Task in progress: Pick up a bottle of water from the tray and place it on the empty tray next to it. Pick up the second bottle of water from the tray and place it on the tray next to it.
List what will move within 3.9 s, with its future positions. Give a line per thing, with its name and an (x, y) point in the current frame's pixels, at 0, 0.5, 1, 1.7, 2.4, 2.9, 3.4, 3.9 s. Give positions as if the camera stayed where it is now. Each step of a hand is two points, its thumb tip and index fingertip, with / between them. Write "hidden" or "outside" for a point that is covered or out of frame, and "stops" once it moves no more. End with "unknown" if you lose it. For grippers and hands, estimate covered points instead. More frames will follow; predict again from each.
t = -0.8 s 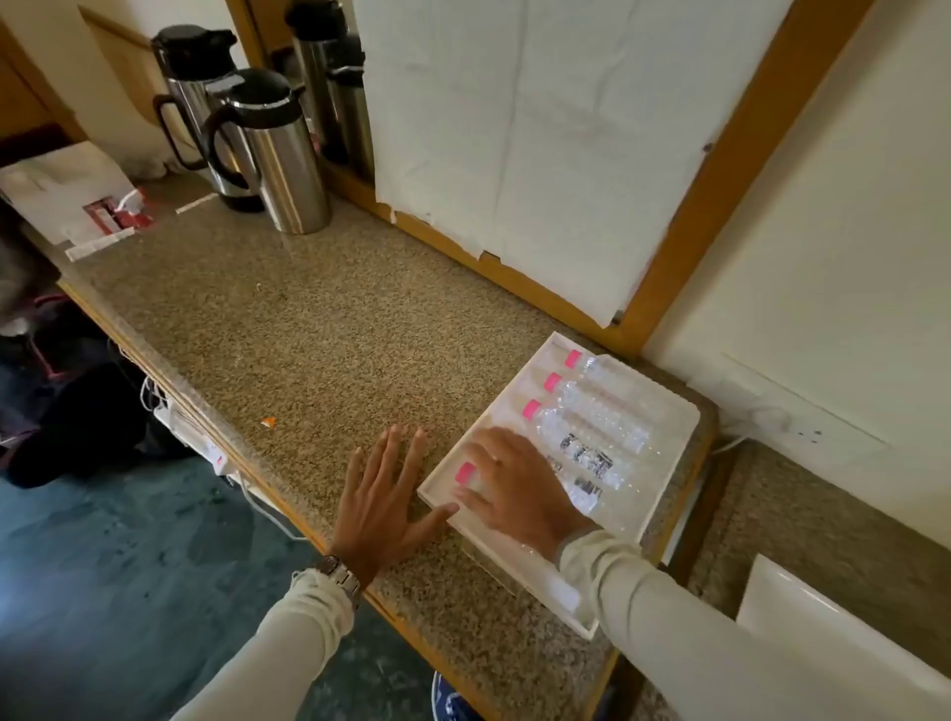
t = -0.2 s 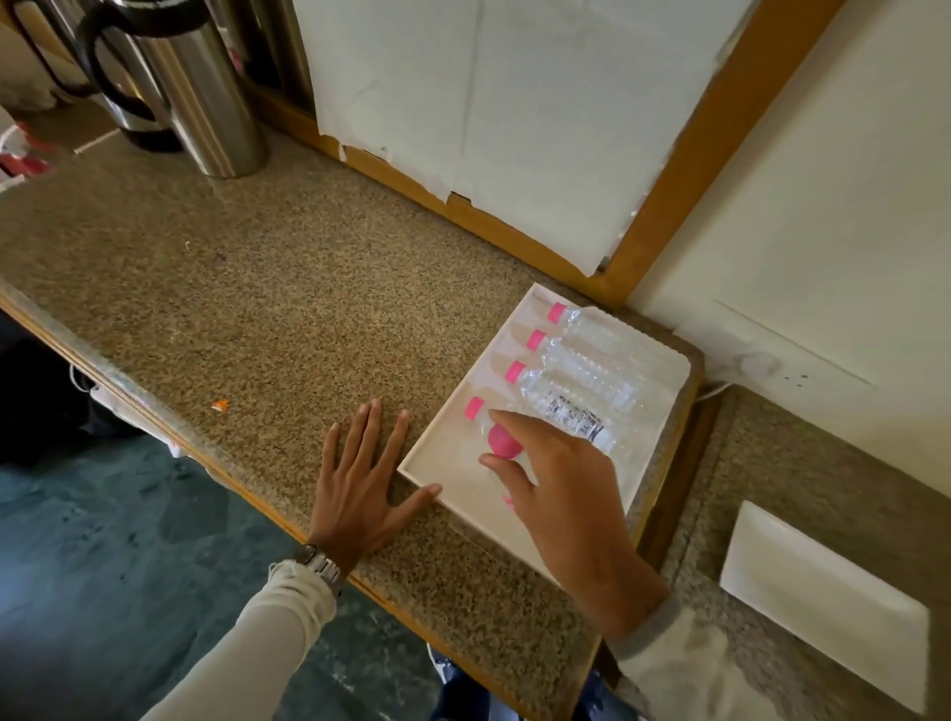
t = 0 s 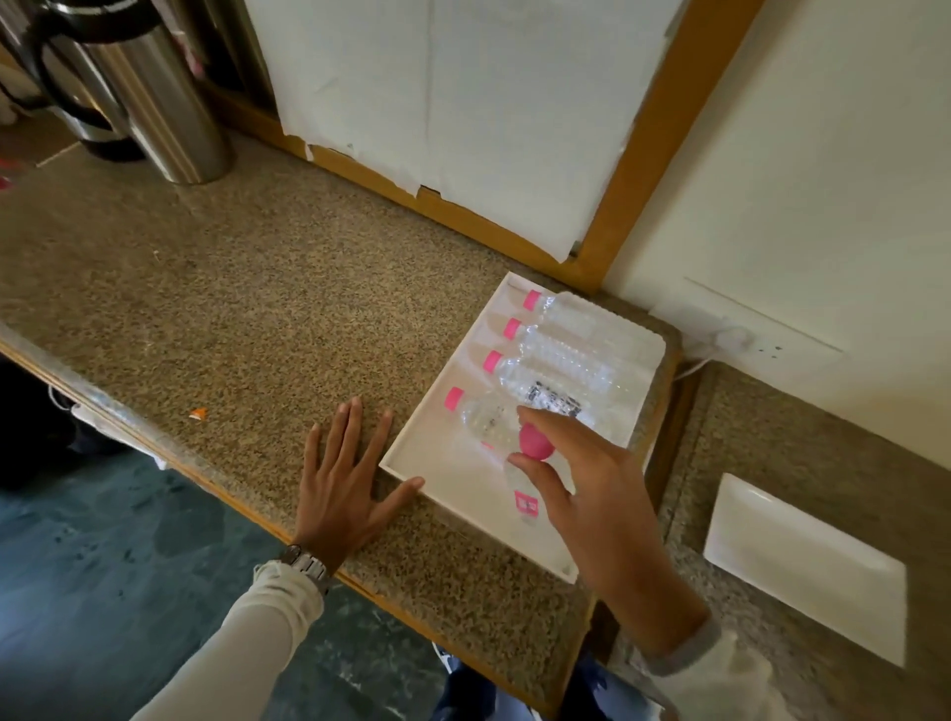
clear water bottle with pink cap: (532, 473) (696, 473) (861, 523) (823, 517) stops
clear water bottle with pink cap: (505, 431) (505, 431) (505, 431) (505, 431) (505, 431) (505, 431) (505, 431) (527, 451)
left hand: (416, 475)/(386, 417) (468, 463)/(427, 394) (772, 568)/(720, 459) (758, 596)/(699, 497) (755, 600)/(702, 506) (726, 603)/(681, 494) (518, 529)/(465, 437) (438, 511)/(392, 439)
right hand: (514, 452)/(521, 408) (761, 471)/(787, 408) (912, 521)/(928, 477) (870, 516)/(879, 477) (870, 519)/(888, 463) (909, 474)/outside (525, 420)/(520, 383) (444, 428)/(447, 413)

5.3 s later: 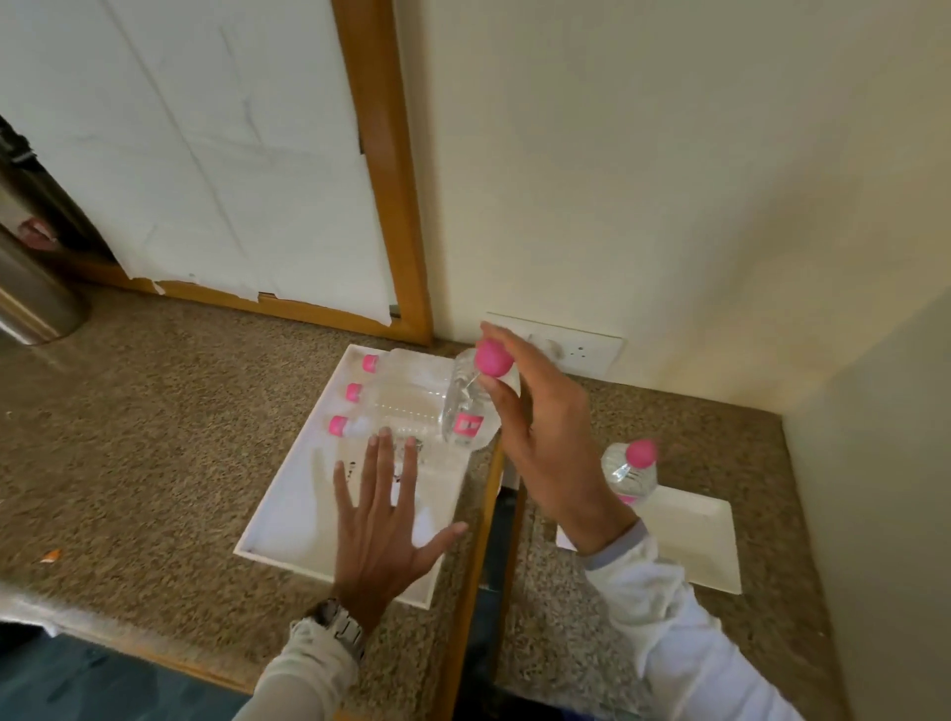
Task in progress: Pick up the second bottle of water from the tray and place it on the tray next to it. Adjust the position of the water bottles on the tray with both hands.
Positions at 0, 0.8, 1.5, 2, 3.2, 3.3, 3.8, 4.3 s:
clear water bottle with pink cap: (627, 474) (627, 474) (627, 474) (627, 474) (600, 490) (607, 493) (630, 500) (630, 499)
clear water bottle with pink cap: (473, 398) (763, 457) (705, 503) (706, 503) (684, 518) (693, 520) (719, 529) (719, 529)
small white rectangular tray: (661, 535) (661, 535) (661, 535) (661, 535) (657, 530) (663, 533) (686, 539) (686, 538)
left hand: (462, 519)/(410, 441) (627, 604)/(564, 512) (621, 603)/(565, 521) (621, 602)/(568, 521) (572, 493)/(564, 488) (579, 494)/(572, 489) (601, 500)/(600, 496) (601, 498)/(602, 496)
right hand: (491, 369)/(495, 318) (810, 435)/(811, 394) (730, 498)/(731, 458) (727, 501)/(731, 461) (725, 529)/(725, 517) (730, 530)/(729, 516) (748, 535)/(751, 532) (749, 534)/(749, 521)

